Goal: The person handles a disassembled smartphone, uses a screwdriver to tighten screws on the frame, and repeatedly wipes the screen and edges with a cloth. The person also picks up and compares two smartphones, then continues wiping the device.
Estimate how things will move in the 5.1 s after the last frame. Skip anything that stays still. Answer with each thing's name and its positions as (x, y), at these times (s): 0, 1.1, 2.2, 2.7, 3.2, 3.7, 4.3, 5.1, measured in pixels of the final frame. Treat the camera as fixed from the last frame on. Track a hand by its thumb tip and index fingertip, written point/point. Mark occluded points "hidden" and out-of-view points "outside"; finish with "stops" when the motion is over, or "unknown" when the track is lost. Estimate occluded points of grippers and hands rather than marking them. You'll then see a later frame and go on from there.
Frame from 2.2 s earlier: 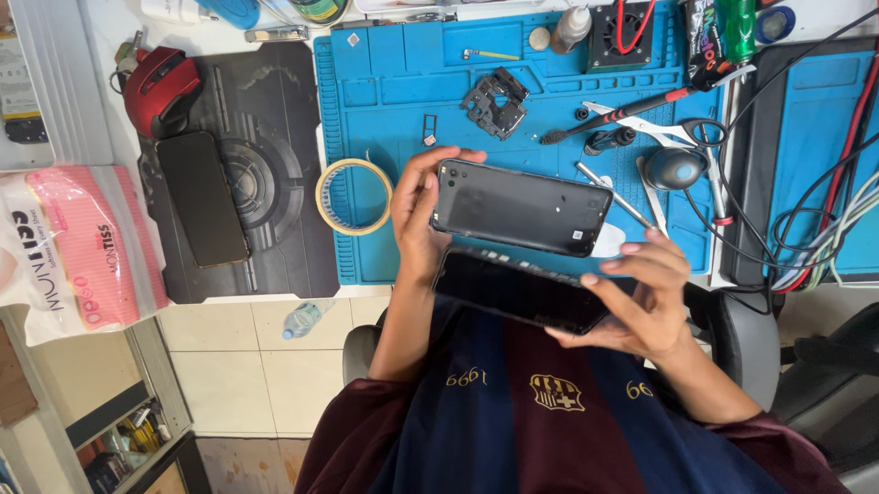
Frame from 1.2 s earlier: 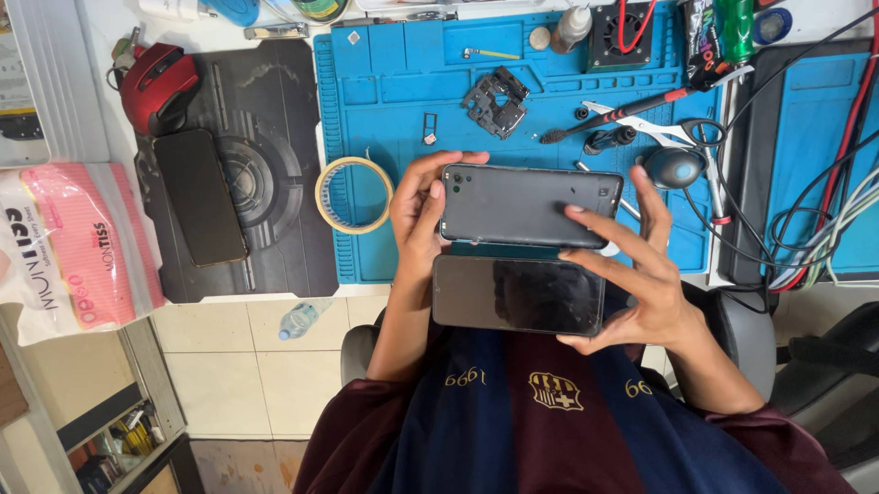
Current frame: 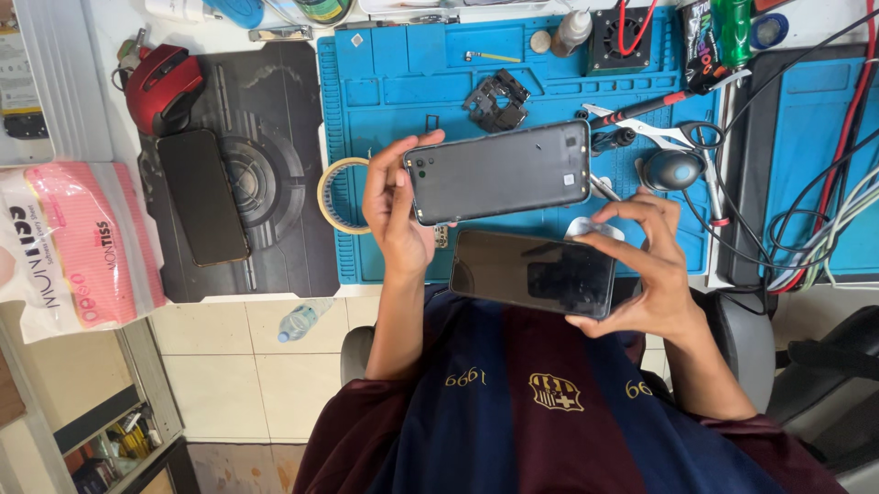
smartphone body with black screen: (532, 273) (521, 293) (524, 233) (528, 230) (521, 226) (528, 226) (523, 228) (526, 234)
blue phone back housing with dark interior: (497, 173) (502, 176) (530, 221) (531, 225) (523, 222) (529, 223) (524, 225) (527, 230)
left hand: (400, 176)/(411, 146) (406, 171)/(420, 145) (435, 187)/(459, 166) (444, 186)/(459, 171) (439, 187)/(466, 169) (440, 186)/(466, 159) (435, 182)/(469, 176) (441, 185)/(476, 183)
right hand: (569, 316)/(581, 242) (562, 336)/(573, 250) (554, 280)/(586, 203) (557, 278)/(595, 203) (549, 276)/(582, 199) (606, 246)/(616, 204) (590, 253)/(607, 205) (550, 284)/(596, 217)

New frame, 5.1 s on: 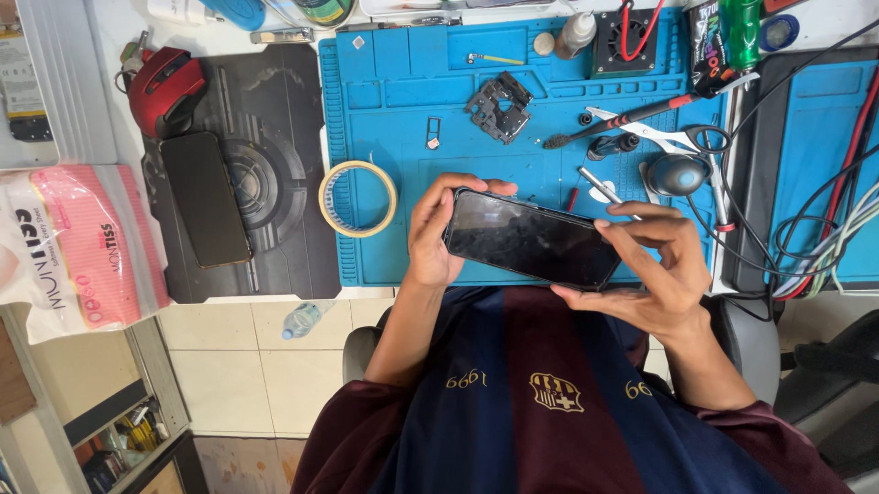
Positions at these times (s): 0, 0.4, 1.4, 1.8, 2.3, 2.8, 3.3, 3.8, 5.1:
smartphone body with black screen: (532, 240) (528, 266) (525, 250) (525, 257) (525, 247) (530, 240) (538, 240) (527, 242) (535, 247)
left hand: (446, 189)/(482, 187) (432, 186)/(467, 180) (444, 196)/(477, 196) (445, 193)/(480, 193) (445, 203)/(481, 198) (465, 208)/(496, 190) (480, 200)/(503, 194) (488, 189)/(501, 185) (563, 189)/(580, 184)
right hand: (555, 290)/(604, 224) (556, 306)/(601, 243) (547, 302)/(596, 234) (550, 304)/(597, 240) (549, 297)/(602, 230) (563, 289)/(603, 232) (604, 252)/(601, 228) (580, 259)/(586, 236) (583, 230)/(496, 226)

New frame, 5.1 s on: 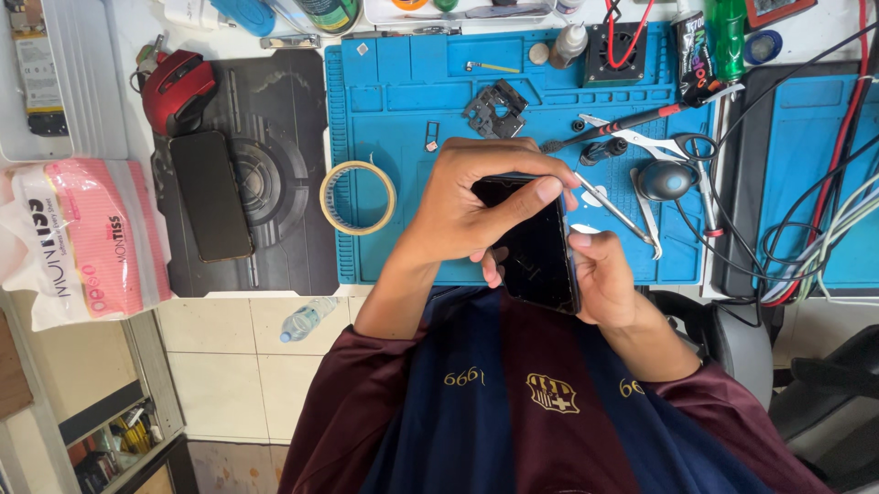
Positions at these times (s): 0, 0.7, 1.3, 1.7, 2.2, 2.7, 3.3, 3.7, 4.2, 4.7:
smartphone body with black screen: (530, 243) (531, 243) (520, 225) (524, 229) (524, 245) (529, 233) stops
blue phone back housing with dark interior: (533, 243) (534, 243) (522, 225) (527, 229) (529, 244) (532, 233) stops
left hand: (556, 185)/(572, 180) (563, 184)/(577, 176) (545, 160)/(558, 149) (545, 166)/(557, 158) (530, 172)/(544, 171) (545, 169)/(555, 162) (549, 171)/(560, 163) (551, 172)/(564, 165) (558, 180)/(569, 173) (561, 184)/(573, 173)
right hand: (577, 228)/(494, 225) (581, 228)/(497, 224) (555, 231)/(570, 208) (572, 227)/(580, 229) (573, 221)/(586, 209) (582, 210)/(515, 207) (569, 216)/(504, 241) (569, 218)/(503, 239) (579, 215)/(504, 210) (573, 210)/(500, 216)

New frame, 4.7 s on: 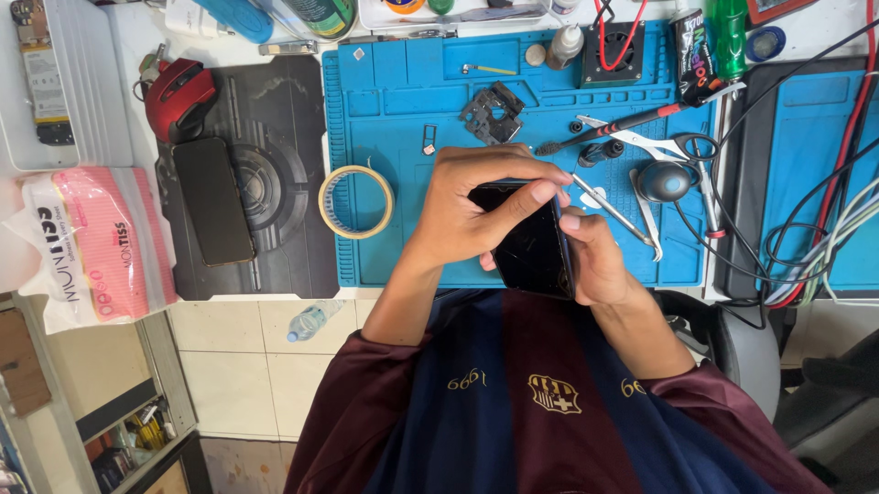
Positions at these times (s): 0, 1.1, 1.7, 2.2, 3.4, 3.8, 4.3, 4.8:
smartphone body with black screen: (527, 239) (521, 228) (523, 224) (529, 218) stops
blue phone back housing with dark interior: (529, 239) (524, 228) (525, 225) (529, 216) stops
left hand: (552, 185)/(563, 175) (536, 159)/(547, 152) (543, 155)/(554, 148) (549, 207)/(537, 111) (551, 218)/(542, 163) (551, 216)/(542, 161) (558, 212)/(550, 149) (562, 211)/(552, 155)
right hand: (567, 211)/(496, 218) (565, 221)/(490, 231) (569, 215)/(490, 223) (583, 210)/(505, 203) (570, 209)/(510, 211) (572, 209)/(504, 209) (573, 208)/(506, 202) (576, 209)/(507, 199)

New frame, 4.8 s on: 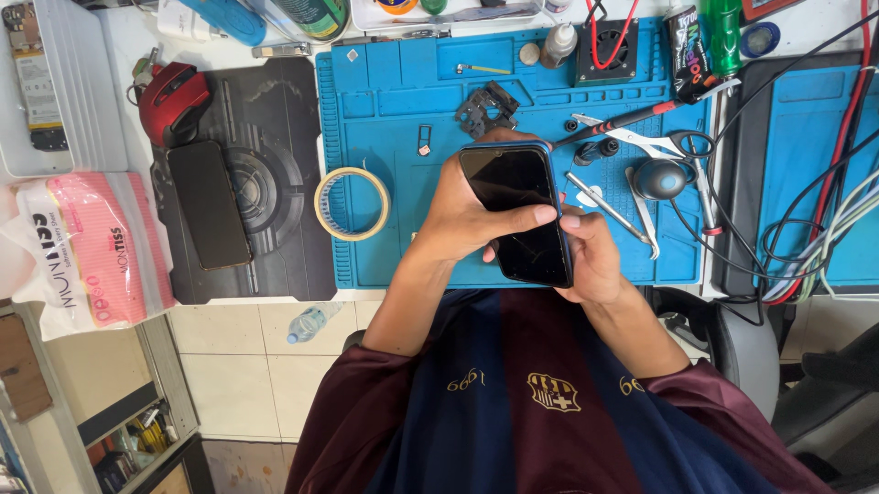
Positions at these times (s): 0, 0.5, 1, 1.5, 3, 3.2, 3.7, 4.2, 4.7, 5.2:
smartphone body with black screen: (521, 217) (516, 219) (519, 219) (522, 222) (517, 217) (522, 219) (518, 216) (519, 218) (498, 220) (479, 198)
blue phone back housing with dark interior: (522, 215) (518, 217) (519, 216) (522, 219) (523, 215) (528, 217) (524, 213) (528, 215) (506, 216) (483, 190)
left hand: (556, 212)/(545, 156) (553, 214)/(542, 157) (547, 221)/(540, 152) (546, 215)/(537, 142) (535, 251)/(537, 189) (537, 251)/(544, 189) (542, 249)/(549, 202) (539, 247)/(535, 200) (545, 241)/(509, 175) (520, 201)/(485, 139)
right hand: (571, 210)/(502, 200) (582, 205)/(514, 207) (572, 201)/(520, 192) (580, 194)/(521, 182) (578, 214)/(569, 194) (582, 216)/(578, 196) (582, 229)/(572, 190) (589, 254)/(557, 191) (558, 250)/(526, 200) (557, 176)/(544, 138)

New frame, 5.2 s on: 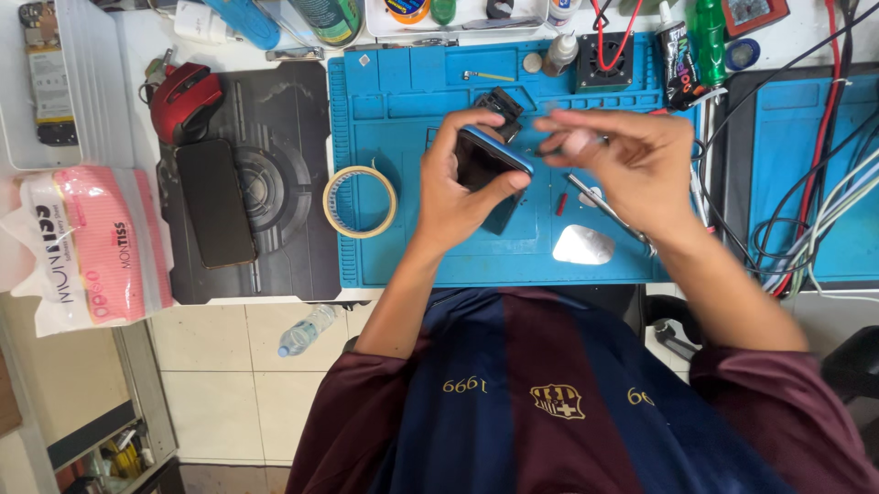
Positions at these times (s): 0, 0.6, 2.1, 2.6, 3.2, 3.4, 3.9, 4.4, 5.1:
smartphone body with black screen: (490, 176) (497, 199) (494, 194) (477, 184) (491, 184) (490, 181) (479, 179) stops
blue phone back housing with dark interior: (494, 167) (498, 195) (496, 191) (478, 180) (492, 180) (490, 177) (479, 175) stops
left hand: (530, 177)/(497, 119) (531, 183)/(495, 176) (511, 162)/(504, 148) (507, 177)/(473, 146) (514, 181)/(483, 148) (523, 179)/(488, 146) (514, 190)/(510, 164) (506, 184)/(502, 135) (512, 183)/(500, 126)
right hand: (566, 151)/(554, 115) (574, 191)/(566, 179) (562, 182)/(564, 172) (518, 201)/(520, 193) (519, 184)/(528, 173) (527, 185)/(528, 177) (522, 200)/(532, 181) (540, 168)/(550, 159) (521, 185)/(526, 173)

